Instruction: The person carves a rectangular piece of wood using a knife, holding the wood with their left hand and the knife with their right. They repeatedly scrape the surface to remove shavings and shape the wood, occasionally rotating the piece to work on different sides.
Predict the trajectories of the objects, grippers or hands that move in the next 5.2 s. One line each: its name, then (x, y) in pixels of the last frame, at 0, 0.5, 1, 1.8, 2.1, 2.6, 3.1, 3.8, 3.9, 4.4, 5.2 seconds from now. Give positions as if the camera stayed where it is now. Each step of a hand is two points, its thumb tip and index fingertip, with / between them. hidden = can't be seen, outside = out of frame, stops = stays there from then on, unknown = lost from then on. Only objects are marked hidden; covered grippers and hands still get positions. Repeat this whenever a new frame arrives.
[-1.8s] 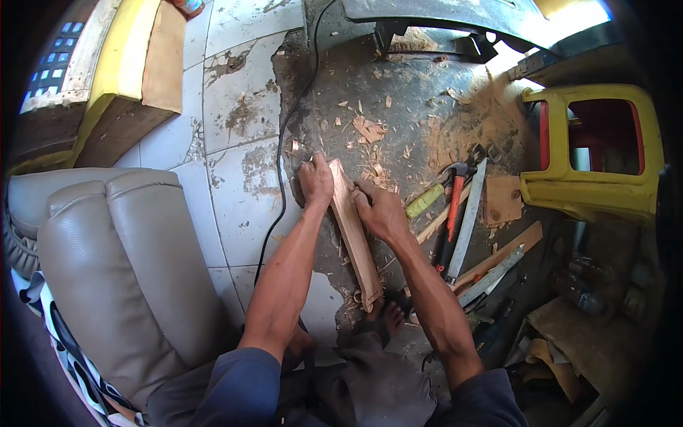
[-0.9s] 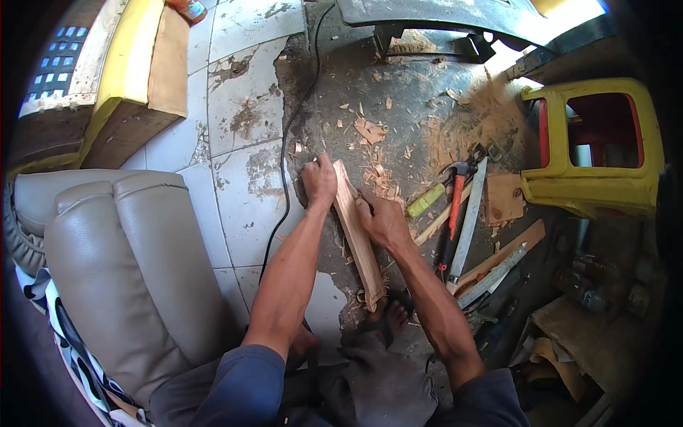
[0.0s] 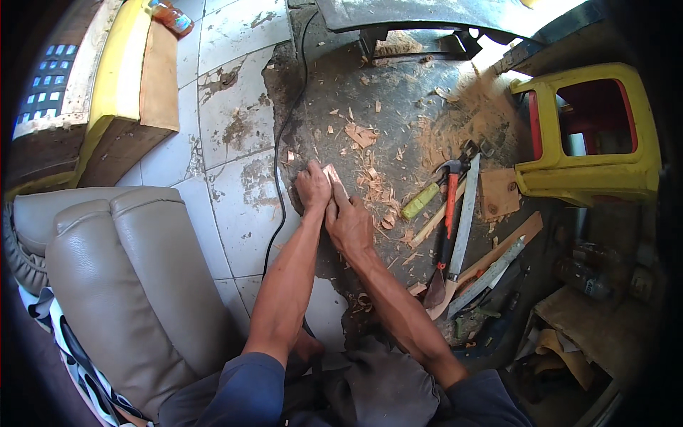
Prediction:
long rectangular piece of wood: (335, 187) (331, 180) (358, 240) (357, 238) (358, 238) (356, 236) (347, 237) (363, 247) (363, 242) (362, 245) (334, 249)
small wooden-handled carving knife: (335, 190) (335, 184) (345, 159) (340, 155) (355, 158) (345, 165) (386, 266) (374, 225) (377, 221) (389, 216) (411, 262)
left hand: (317, 166)/(318, 169) (320, 167)/(317, 170) (313, 161)/(325, 167) (319, 165)/(318, 167) (324, 162)/(323, 169) (317, 162)/(319, 169) (300, 159)/(316, 172) (316, 181)/(355, 189) (319, 186)/(356, 184) (345, 193)/(357, 193) (275, 221)/(257, 224)
right hand: (332, 203)/(337, 182) (334, 196)/(340, 178) (339, 167)/(350, 161) (334, 164)/(345, 161) (342, 167)/(354, 165) (339, 175)/(350, 170) (376, 270)/(387, 261) (378, 238)/(379, 217) (382, 235)/(383, 215) (381, 219)/(387, 211) (395, 261)/(399, 264)

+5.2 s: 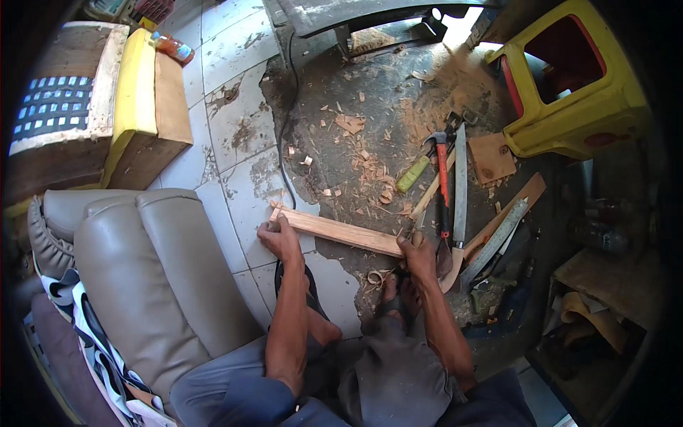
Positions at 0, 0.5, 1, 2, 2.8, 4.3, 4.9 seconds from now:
long rectangular piece of wood: (339, 232) (351, 214) (348, 220) (350, 224) (350, 222) (348, 220) (344, 216)
small wooden-handled carving knife: (416, 237) (402, 248) (397, 263) (398, 268) (399, 266) (388, 257) (375, 241)
left hand: (283, 212)/(268, 218) (308, 168)/(299, 164) (306, 166)/(305, 165) stops
right hand: (399, 237)/(405, 241) (409, 257)/(414, 243) (403, 276)/(405, 260) (403, 280)/(404, 265) (400, 275)/(402, 261) (392, 269)/(394, 252) (380, 252)/(381, 240)

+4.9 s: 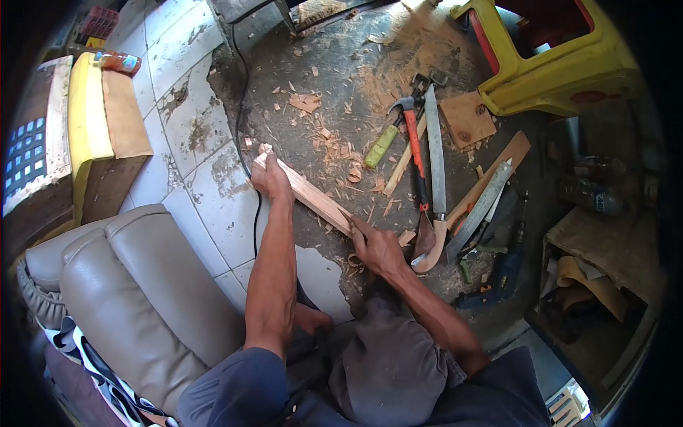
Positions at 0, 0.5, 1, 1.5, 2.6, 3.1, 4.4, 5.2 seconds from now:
long rectangular piece of wood: (316, 200) (302, 193) (314, 199) (297, 207) (346, 275) (364, 303) (350, 219) (329, 190)
small wooden-handled carving knife: (351, 223) (316, 200) (373, 200) (398, 213) (376, 240) (378, 248) hidden (511, 221)
long black-handled knife: (488, 218) (488, 218) (488, 218) (488, 218) (488, 218) (488, 218) (486, 218) (443, 229)
left hand: (271, 154)/(271, 153) (269, 156)/(271, 156) (226, 163)/(265, 144) (171, 183)/(206, 152) (370, 276)/(343, 262) (385, 294)/(370, 286) (359, 236)/(360, 223) (324, 217)/(321, 188)
right hand: (358, 235)/(358, 221) (321, 207)/(322, 196) (362, 213)/(378, 204) (389, 226)/(395, 211) (379, 253)/(379, 234) (383, 255)/(380, 244) (479, 230)/(491, 219) (434, 252)/(442, 225)

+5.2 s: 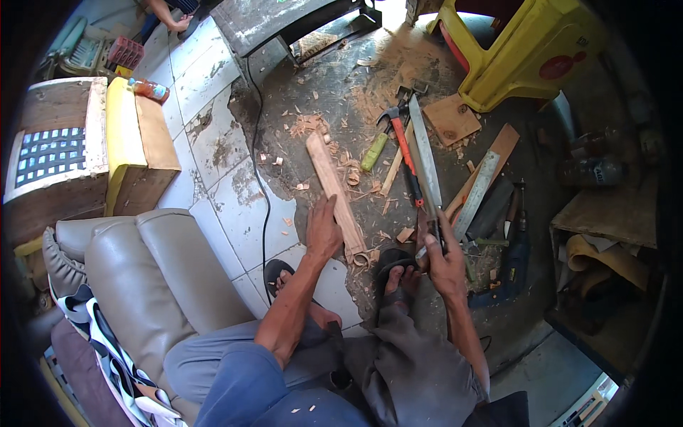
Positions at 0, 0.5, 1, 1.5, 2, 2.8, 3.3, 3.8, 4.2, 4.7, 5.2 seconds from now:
long rectangular piece of wood: (336, 197) (353, 200) (352, 195) (354, 204) (355, 203) (355, 204) (352, 204) (352, 205) (353, 202) stops
long black-handled knife: (435, 217) (379, 211) (371, 218) (366, 215) (363, 206) (364, 202) (358, 204) (359, 202) (356, 198) stops
left hand: (332, 223)/(329, 196) (355, 224)/(343, 200) (358, 200)/(351, 177) (358, 196)/(351, 171) (356, 195)/(350, 169) (352, 176)/(322, 166) (347, 173)/(326, 168) (348, 171)/(334, 173) (348, 169)/(328, 167) (349, 166)/(334, 168) (348, 167)/(336, 177)
right hand: (431, 241)/(437, 217) (395, 250)/(388, 224) (384, 243)/(385, 220) (376, 231)/(377, 214) (375, 229)/(376, 213) (377, 228)/(379, 211) (370, 230)/(372, 214) (370, 229)/(373, 212) (367, 225)/(370, 207) stops

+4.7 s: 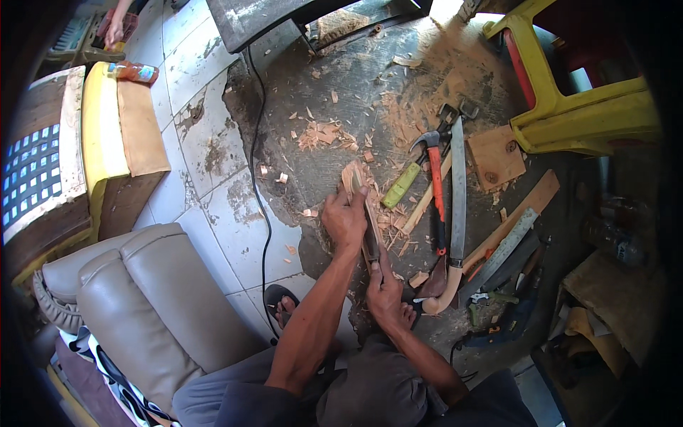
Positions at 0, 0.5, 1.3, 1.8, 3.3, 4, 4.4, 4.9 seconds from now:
left hand: (366, 188)/(348, 184) (365, 187)/(348, 194) (364, 189)/(347, 194) (363, 191)/(346, 196) (364, 183)/(342, 194) (362, 189)/(343, 203) (362, 196)/(343, 211) (367, 197)/(348, 214)
right hand: (376, 266)/(382, 245) (375, 267)/(382, 245) (368, 266)/(379, 242) (370, 270)/(380, 247) (376, 262)/(385, 237) (377, 268)/(385, 241) (383, 271)/(387, 247) (390, 276)/(396, 249)

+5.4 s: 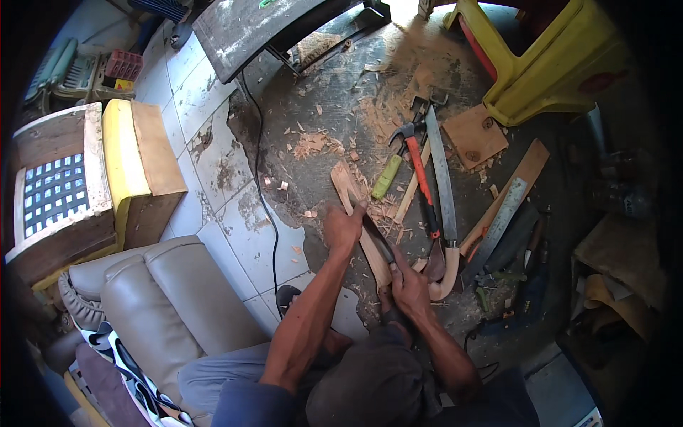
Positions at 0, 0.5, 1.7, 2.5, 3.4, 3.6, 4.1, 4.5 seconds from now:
long rectangular piece of wood: (365, 232) (366, 234) (367, 234) (367, 232) (372, 222) (374, 220) stops
long black-handled knife: (381, 242) (377, 238) (379, 238) (380, 245) (371, 233) (373, 233) (368, 222) (367, 226)
left hand: (364, 200)/(345, 215) (361, 196)/(342, 214) (362, 198)/(346, 216) (359, 204)/(345, 211) (354, 195)/(348, 206) (359, 197)/(352, 208) (357, 192)/(350, 204) (357, 190)/(350, 202)
right hand: (394, 268)/(396, 243) (385, 261)/(389, 236) (390, 264)/(393, 239) (392, 277)/(394, 251) (377, 280)/(373, 249) stops

